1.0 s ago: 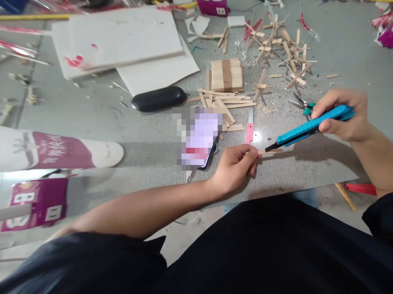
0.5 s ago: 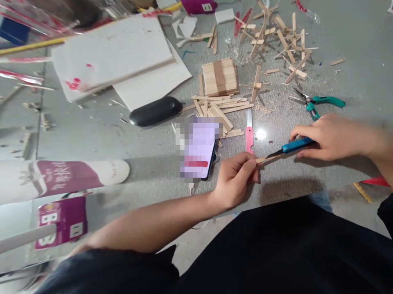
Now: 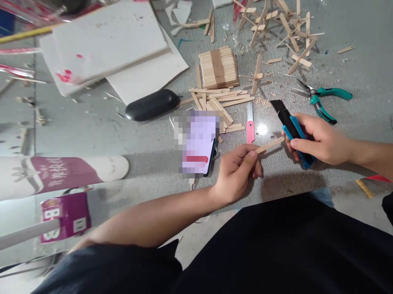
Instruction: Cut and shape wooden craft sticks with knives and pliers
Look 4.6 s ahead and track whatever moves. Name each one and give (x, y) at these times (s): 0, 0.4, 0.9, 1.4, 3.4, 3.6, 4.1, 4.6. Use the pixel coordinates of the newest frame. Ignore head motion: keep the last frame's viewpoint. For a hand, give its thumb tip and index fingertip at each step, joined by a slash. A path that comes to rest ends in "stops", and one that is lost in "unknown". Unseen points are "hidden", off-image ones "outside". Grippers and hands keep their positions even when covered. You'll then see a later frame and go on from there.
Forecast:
blue utility knife: (292, 131) (291, 131) (298, 142) (297, 149) hidden (313, 150) (316, 151) (315, 152)
wooden craft stick: (268, 147) (271, 149) (266, 141) (267, 155) (278, 155) stops
left hand: (261, 149)/(263, 156) (271, 158)/(269, 165) (264, 152)/(267, 156) (268, 161)/(270, 148) (280, 167)/(280, 145) stops
right hand: (283, 149)/(290, 140) (275, 153)/(280, 137) (280, 151)/(287, 151) (281, 151)/(282, 153) unknown

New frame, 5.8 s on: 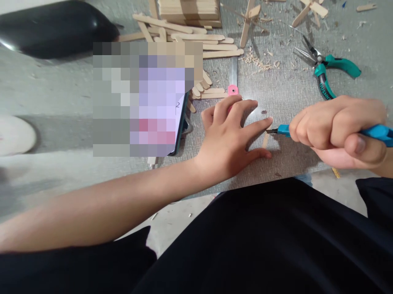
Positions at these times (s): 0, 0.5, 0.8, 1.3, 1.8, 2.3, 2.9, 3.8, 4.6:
blue utility knife: (329, 133) (332, 133) (334, 114) (325, 100) (320, 100) (342, 115) (335, 115) (334, 139) (326, 108)
right hand: (338, 207)/(324, 167) (349, 149)/(348, 157) (359, 99)/(351, 121) (327, 73)/(338, 95) (355, 31)/(325, 88) (355, 97)/(359, 127) (343, 105)/(347, 133) (347, 136)/(344, 144) (324, 81)/(345, 106)

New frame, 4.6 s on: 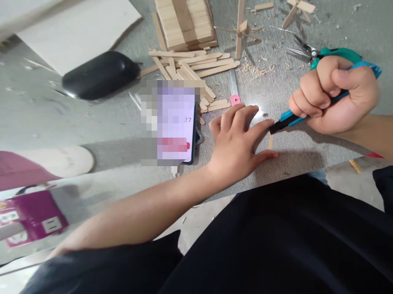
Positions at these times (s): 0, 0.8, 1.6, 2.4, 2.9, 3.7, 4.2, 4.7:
blue utility knife: (322, 101) (315, 98) (324, 126) (321, 126) (320, 130) (313, 114) (326, 152) (329, 129)
wooden craft stick: (271, 139) (270, 139) (271, 139) (271, 139) (271, 139) (281, 163) (279, 150) (279, 144)
left hand: (280, 153)/(271, 122) (278, 154)/(271, 123) (278, 154)/(271, 125) (278, 154)/(272, 125) (278, 155)/(271, 125) (279, 163)/(271, 126) (284, 163)/(279, 130) (278, 157)/(282, 128)
right hand: (314, 75)/(344, 95) (315, 50)/(323, 85) (355, 124)/(345, 144) (353, 121)/(347, 145) (323, 136)/(349, 142) (292, 92)/(323, 111) unknown

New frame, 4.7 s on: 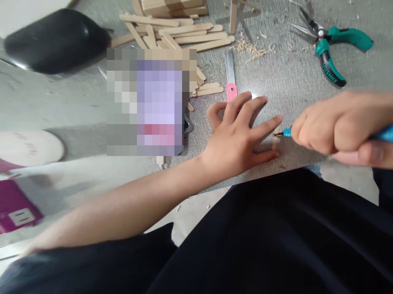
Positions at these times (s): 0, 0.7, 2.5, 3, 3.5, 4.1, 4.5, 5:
blue utility knife: (336, 122) (341, 91) (356, 83) (357, 83) (350, 95) (337, 114) (332, 122) (330, 121)
wooden craft stick: (276, 137) (265, 129) (271, 127) (270, 125) (269, 124) (269, 132) stops
left hand: (274, 151)/(280, 121) (272, 149)/(268, 108) (257, 141)/(262, 117) (259, 137)/(275, 119) (264, 138)/(275, 116) (273, 150)/(275, 113) (272, 149)/(276, 112) (275, 149)/(276, 115)

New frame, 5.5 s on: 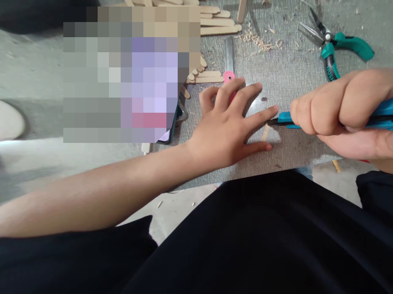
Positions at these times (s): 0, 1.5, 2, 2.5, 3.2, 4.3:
blue utility knife: (335, 117) (330, 141) hidden hidden (336, 98) (328, 95)
wooden craft stick: (266, 130) (273, 135) (272, 135) (271, 134) (266, 122) (265, 124)
left hand: (272, 149)/(275, 112) (272, 149)/(277, 117) (271, 148)/(279, 119) (269, 146)/(278, 117) (268, 141)/(271, 103) (267, 143)/(269, 104)

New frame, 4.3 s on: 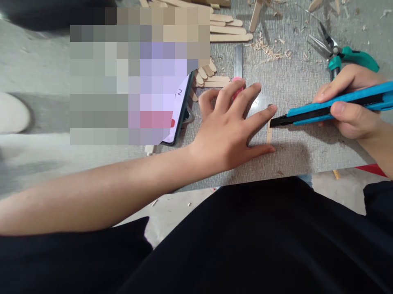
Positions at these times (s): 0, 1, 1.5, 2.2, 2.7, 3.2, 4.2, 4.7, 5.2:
blue utility knife: (335, 107) hidden (330, 124) (331, 99) (329, 85) (322, 83) (336, 120) (333, 122) hidden

